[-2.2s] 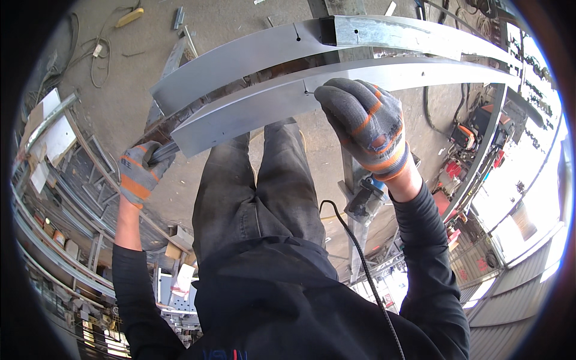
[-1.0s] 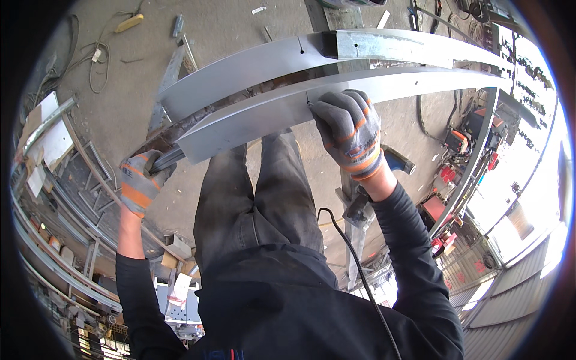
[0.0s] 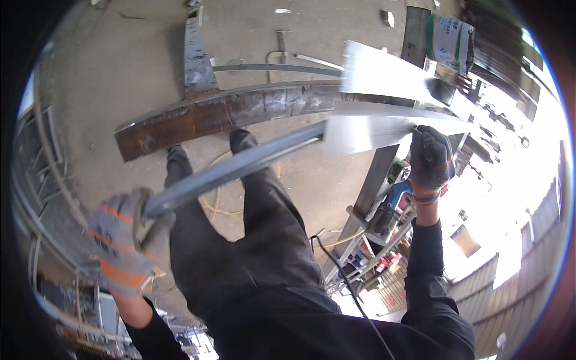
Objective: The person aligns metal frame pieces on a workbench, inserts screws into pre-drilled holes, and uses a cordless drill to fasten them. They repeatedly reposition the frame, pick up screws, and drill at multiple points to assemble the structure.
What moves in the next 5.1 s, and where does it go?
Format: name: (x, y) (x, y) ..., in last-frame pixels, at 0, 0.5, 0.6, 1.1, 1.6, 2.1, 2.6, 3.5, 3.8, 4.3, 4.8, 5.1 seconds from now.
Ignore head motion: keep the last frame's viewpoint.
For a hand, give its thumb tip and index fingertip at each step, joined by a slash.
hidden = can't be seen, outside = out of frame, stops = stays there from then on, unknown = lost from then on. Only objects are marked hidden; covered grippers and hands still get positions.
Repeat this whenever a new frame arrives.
short galvanized metal bar: (232, 168) (239, 174) (241, 162) (252, 162) (261, 162) (261, 165) (274, 204) (269, 163) (193, 214) (199, 208) (199, 211) (202, 216)
left hand: (156, 219)/(144, 191) (177, 204)/(174, 184) (174, 197)/(172, 177) (184, 200)/(181, 178) (196, 186)/(195, 168) (204, 188)/(201, 172) (186, 210)/(179, 187) (239, 185)/(237, 152) (249, 179)/(246, 147) (255, 175)/(254, 146) (247, 169)/(243, 142) (249, 168)/(247, 142)
right hand: (416, 135)/(422, 137) (437, 141)/(438, 137) (436, 144)/(436, 137) (426, 149)/(438, 138) (437, 147)/(432, 134) (435, 119)/(432, 110) (426, 125)/(425, 116) (430, 136)/(430, 126) (431, 142)/(431, 132) (433, 141)/(433, 130) (438, 142)/(439, 131) (435, 147)/(437, 136)

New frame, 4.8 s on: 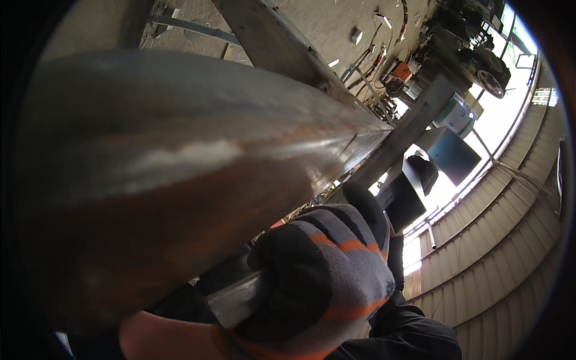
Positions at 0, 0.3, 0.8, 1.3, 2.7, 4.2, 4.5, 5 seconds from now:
short galvanized metal bar: (239, 300) (245, 306) (228, 302) (336, 205) (340, 145) (337, 188) (345, 185) (350, 183)
left hand: (317, 230)/(332, 195) (314, 226)/(329, 192) (300, 222)/(312, 190) (320, 218)/(349, 185) (309, 200)/(335, 156) (326, 204)/(351, 171) (335, 204)/(358, 169) (335, 205)/(366, 171)
right hand: (421, 190)/(423, 181) (417, 194)/(419, 184) (413, 184)/(415, 175) (419, 173)/(421, 165) (424, 185)/(432, 179) (423, 176)/(424, 169) (424, 182)/(429, 174) (417, 179)/(425, 173)

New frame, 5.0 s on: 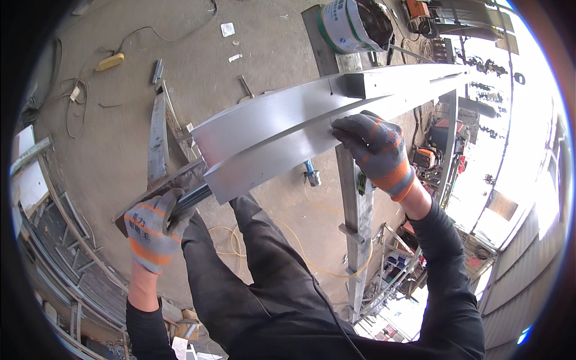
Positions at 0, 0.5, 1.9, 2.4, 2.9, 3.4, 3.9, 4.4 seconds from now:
short galvanized metal bar: (192, 199) (196, 198) (208, 199) (168, 230) (142, 268) (71, 234) hidden hidden
left hand: (185, 211)/(179, 194) (186, 212)/(178, 192) (204, 217)/(199, 201) (164, 256)/(155, 245) (134, 318)/(124, 311) (81, 311)/(82, 312) unknown
right hand: (343, 135)/(337, 125) (342, 133)/(339, 126) (374, 138)/(367, 143) (365, 132)/(364, 138) (333, 189)/(329, 186) (338, 156)/(327, 154) outside outside

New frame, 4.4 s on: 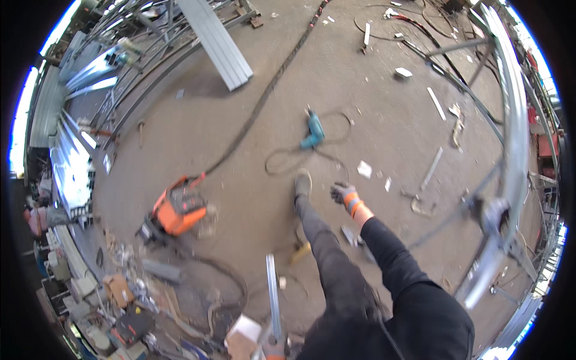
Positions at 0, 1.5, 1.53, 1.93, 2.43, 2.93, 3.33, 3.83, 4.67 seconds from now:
short galvanized metal bar: (274, 299) (219, 171) (227, 172) (403, 289) (464, 328) (498, 291) (456, 315) (462, 310) (473, 301)
teal corded electric drill: (314, 130) (368, 295) (371, 304) outside outside hidden (519, 238) (515, 229) (512, 227)
left hand: (281, 330)/(280, 334) (206, 212)/(200, 213) (212, 213)/(205, 214) (352, 317)/(346, 315) (434, 350)/(430, 349) (476, 321)/(472, 318) (448, 341)/(441, 343) (499, 305)/(495, 305) (468, 319)/(461, 318)
right hand: (332, 185)/(333, 183) (342, 340)/(354, 326) (344, 349)/(357, 336) outside unknown

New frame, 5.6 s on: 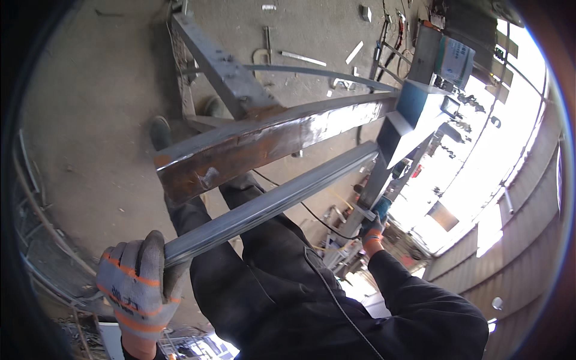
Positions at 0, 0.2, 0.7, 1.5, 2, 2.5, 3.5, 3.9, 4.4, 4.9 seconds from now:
short galvanized metal bar: (270, 203) (273, 190) (297, 179) (351, 156) (294, 106) hidden hidden hidden hidden hidden
teal corded electric drill: (380, 211) (383, 211) (378, 207) (370, 200) (427, 243) (456, 206) (469, 175) (471, 173) (464, 185) (469, 185)
left hand: (183, 258)/(158, 232) (209, 237)/(184, 209) (219, 211)/(201, 190) (303, 195)/(294, 172) (310, 138)/(302, 98) (322, 111)/(303, 88) (338, 147)/(318, 127) (349, 140)/(323, 119) (364, 139)/(331, 121) (351, 142)/(309, 122)
right hand: (376, 210)/(378, 209) (379, 211)/(380, 210) (384, 212)/(385, 211) (376, 199)/(377, 198) (421, 260)/(423, 256) (451, 227)/(450, 216) (467, 199)/(464, 185) (470, 199)/(467, 184) (462, 219)/(465, 185) (464, 215)/(478, 179)

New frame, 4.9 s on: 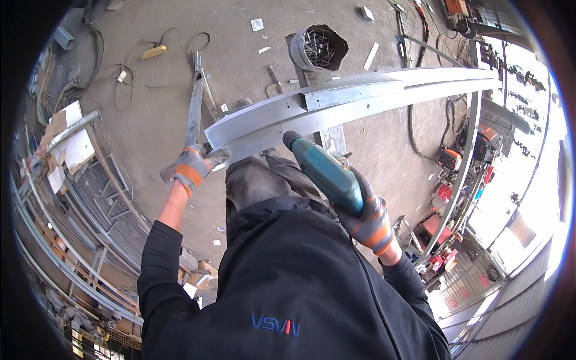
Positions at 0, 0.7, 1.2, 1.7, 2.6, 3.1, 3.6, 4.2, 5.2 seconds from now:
teal corded electric drill: (326, 173) (309, 170) (318, 166) (329, 162) (318, 161) (310, 155) (313, 154) (316, 154) (356, 174)
left hand: (224, 156)/(212, 150) (226, 160)/(210, 153) (228, 159)/(213, 152) (228, 161)/(212, 150) (229, 164)/(212, 150) (220, 162)/(212, 149) (228, 161)/(212, 151) (223, 158)/(210, 148) (209, 162)/(202, 158)
right hand: (338, 209)/(351, 164) (330, 209)/(327, 157) (324, 209)/(338, 150) (332, 211)/(344, 157) (335, 204)/(335, 147) (334, 191)/(321, 134) (338, 190)/(325, 133) (338, 191)/(333, 133) (367, 220)/(375, 168)

